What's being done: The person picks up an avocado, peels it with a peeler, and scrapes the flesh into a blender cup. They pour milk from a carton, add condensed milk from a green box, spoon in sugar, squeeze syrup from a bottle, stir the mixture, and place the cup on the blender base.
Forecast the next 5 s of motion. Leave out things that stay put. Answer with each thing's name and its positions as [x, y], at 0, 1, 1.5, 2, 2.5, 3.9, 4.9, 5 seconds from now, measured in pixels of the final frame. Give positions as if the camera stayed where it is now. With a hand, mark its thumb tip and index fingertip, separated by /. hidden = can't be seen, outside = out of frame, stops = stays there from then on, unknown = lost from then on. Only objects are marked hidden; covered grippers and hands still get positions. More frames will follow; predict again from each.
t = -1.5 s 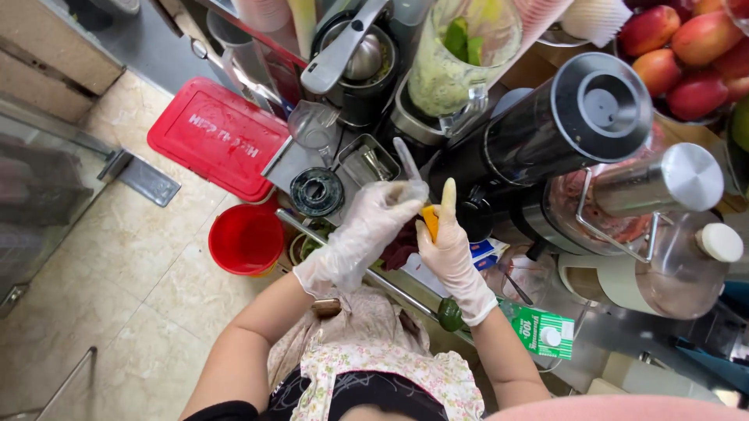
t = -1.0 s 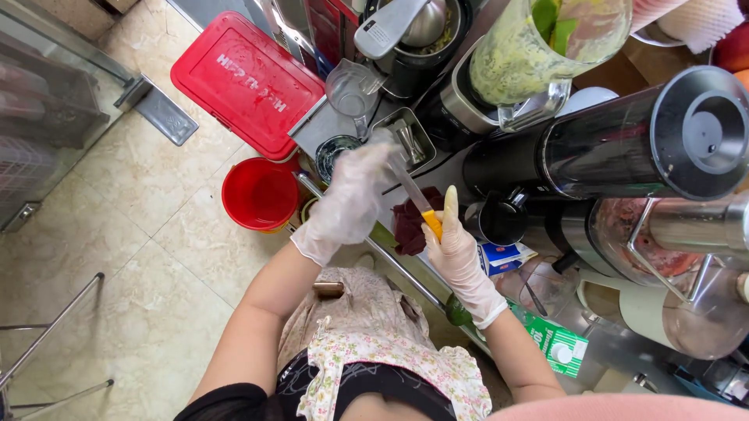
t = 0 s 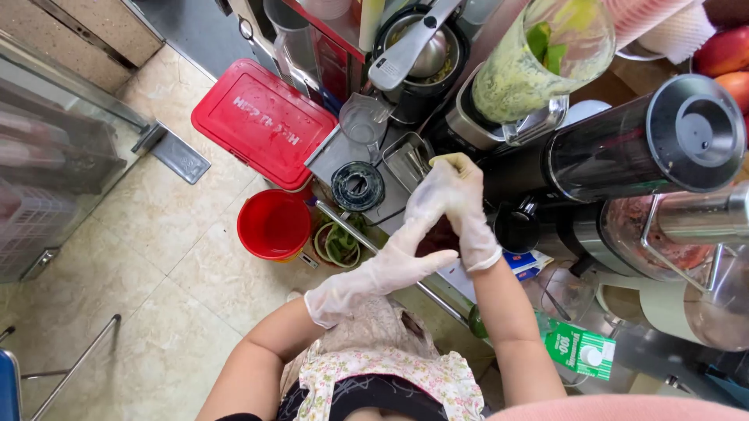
blue and white carton: [524, 264] [524, 264] [524, 264] [524, 264] [509, 291] [368, 180] [477, 102] [482, 103]
left hand: [440, 227]/[441, 181] [305, 282]/[297, 255] [268, 276]/[268, 267] [308, 279]/[308, 256] [497, 301]/[488, 265] [367, 211]/[350, 162] [451, 167]/[447, 83] [451, 168]/[456, 80]
right hand: [439, 164]/[435, 160] [347, 263]/[351, 255] [329, 246]/[344, 235] [310, 254]/[330, 238] [422, 363]/[431, 348] [431, 254]/[443, 226] [673, 127]/[656, 96] [651, 162]/[608, 125]

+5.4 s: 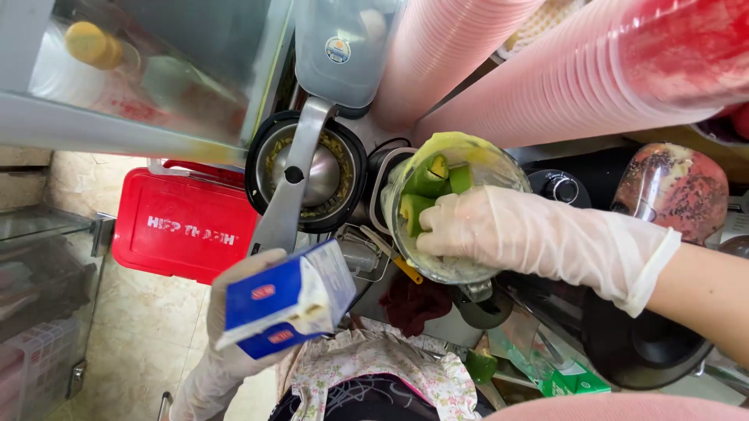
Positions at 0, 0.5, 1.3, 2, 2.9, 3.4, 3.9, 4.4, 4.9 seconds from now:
blue and white carton: [287, 299] [327, 308] [333, 211] [341, 195] [331, 197] [330, 204] [333, 182] [344, 198] [342, 167]
long metal spoon: [460, 220] [494, 203] [476, 241] [487, 245] [480, 248] [477, 247] [468, 263] [480, 248] [467, 250]
left hand: [314, 340]/[262, 262] [318, 339]/[284, 270] [309, 227]/[301, 147] [324, 221]/[307, 129] [314, 214]/[297, 143] [317, 219]/[301, 157] [315, 213]/[290, 128] [316, 212]/[315, 156] [315, 208]/[296, 114]
right hand: [451, 257]/[433, 252] [540, 195]/[528, 187] [521, 297]/[525, 268] [529, 295]/[532, 268] [517, 299]/[523, 271] [513, 300]/[519, 266] [479, 300]/[486, 295] [517, 299]/[519, 265] [477, 292]/[485, 287]

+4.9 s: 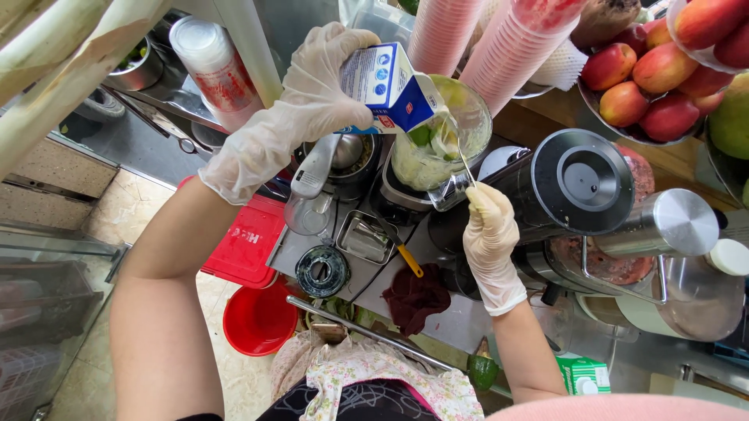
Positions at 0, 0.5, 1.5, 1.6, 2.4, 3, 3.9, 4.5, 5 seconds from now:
blue and white carton: [390, 87] [387, 87] [332, 210] [341, 234] [451, 330] [490, 314] stops
green milk carton: [583, 378] [583, 378] [583, 378] [583, 378] [583, 378] [682, 360] [412, 304] [449, 310] [433, 314]
long metal spoon: [462, 157] [470, 154] [444, 124] stops
left hand: [367, 117]/[372, 47] [367, 109]/[385, 42] [320, 232]/[308, 174] [326, 249]/[317, 195] [433, 350]/[432, 308] [478, 389]/[493, 338] [381, 347]/[378, 306] [399, 346]/[410, 302] [383, 340]/[399, 304]
right hand: [469, 196]/[475, 190] [502, 194]/[503, 181] [384, 290]/[398, 267] [383, 288]/[406, 263] [506, 387]/[552, 402] [539, 404]/[594, 408] [386, 341]/[400, 334] [415, 348]/[419, 337] [406, 375]/[402, 365]

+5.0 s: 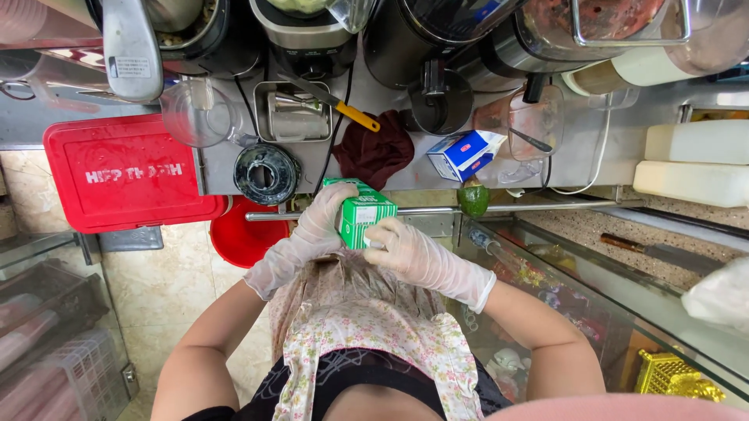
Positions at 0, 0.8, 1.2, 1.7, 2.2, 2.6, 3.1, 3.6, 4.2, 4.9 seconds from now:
green milk carton: [362, 214] [359, 192] [399, 180] [380, 183] [373, 182] [376, 180] [406, 189] [400, 205] [409, 190] [393, 175]
small clear measuring cup: [296, 120] [296, 120] [296, 120] [289, 116] [272, 119] [290, 130] [319, 144] [329, 142] [351, 114] [305, 100]
left hand: [356, 230]/[354, 191] [354, 200]/[353, 164] [389, 196]/[406, 149] [298, 130]/[269, 126] [277, 140]/[253, 122] [288, 150]/[278, 139] [310, 161]/[304, 152] [319, 158]/[314, 155] [337, 137]/[327, 129] [304, 115]/[285, 112]
right hand: [382, 262]/[372, 257] [420, 183]/[421, 170] [413, 209]/[428, 160] [387, 211]/[376, 137] [369, 212]/[380, 158] [359, 206]/[398, 159] [377, 211]/[435, 175] [377, 228]/[422, 187] [393, 219]/[427, 167] [402, 190]/[414, 165]

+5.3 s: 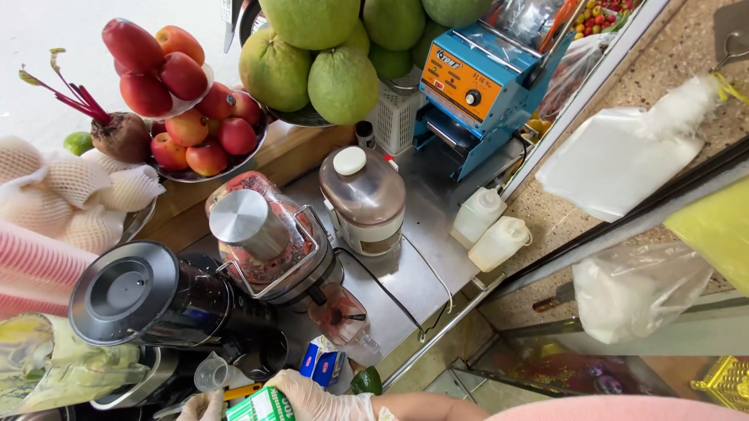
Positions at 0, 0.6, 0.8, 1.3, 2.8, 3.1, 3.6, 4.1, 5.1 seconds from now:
green milk carton: [260, 408] [242, 418] [237, 418] [221, 408] [224, 419] [250, 413] outside [254, 415] outside
small clear measuring cup: [212, 374] [211, 377] [208, 384] [191, 394] [200, 405] [217, 409] [211, 411] [209, 398] [224, 411]
left hand: [218, 386]/[213, 394] [219, 397]/[217, 399] [215, 402]/[215, 402] [192, 417]/[196, 413] outside outside outside outside/[202, 418] outside
right hand: [270, 420]/[271, 391] outside/[250, 393] outside/[244, 390] outside/[229, 386] outside/[229, 395] outside/[256, 388] outside/[236, 372] outside/[258, 405] outside

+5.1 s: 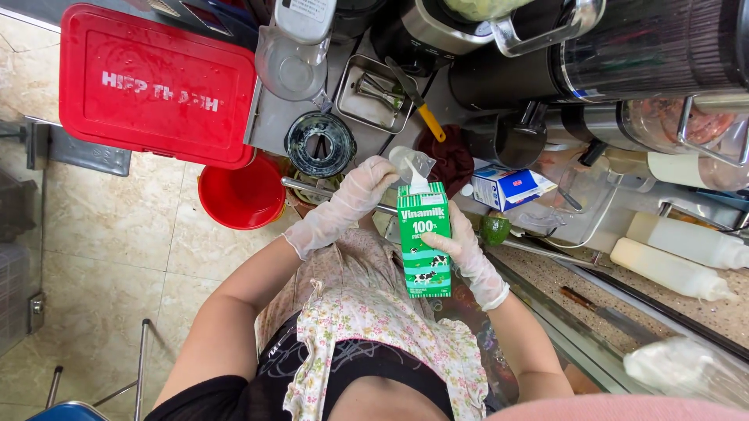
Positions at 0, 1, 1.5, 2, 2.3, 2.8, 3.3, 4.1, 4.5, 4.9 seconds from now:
green milk carton: [425, 240] [426, 240] [426, 240] [426, 240] [427, 240] [426, 237] [424, 206] [441, 188] [442, 208] [442, 208]
small clear measuring cup: [408, 164] [406, 165] [406, 165] [407, 165] [406, 166] [410, 165] [454, 104] outside outside [433, 120]
black plastic jug: [515, 140] [515, 140] [515, 140] [515, 140] [515, 140] [515, 140] [515, 140] [515, 140] [508, 146] [490, 145]
left hand: [395, 179]/[393, 173] [393, 182]/[390, 176] [393, 182]/[389, 177] [394, 183]/[390, 177] [394, 183]/[390, 178] [395, 183]/[392, 177] [417, 131]/[412, 121] outside outside [418, 133]/[416, 127]
right hand: [424, 236]/[428, 203] [424, 235]/[427, 206] [425, 235]/[429, 205] [423, 236]/[430, 206] [424, 236]/[429, 207] [422, 241]/[435, 204] [398, 220]/[431, 189] [427, 209]/[456, 167] [516, 176]/[522, 149] [495, 180]/[504, 171]

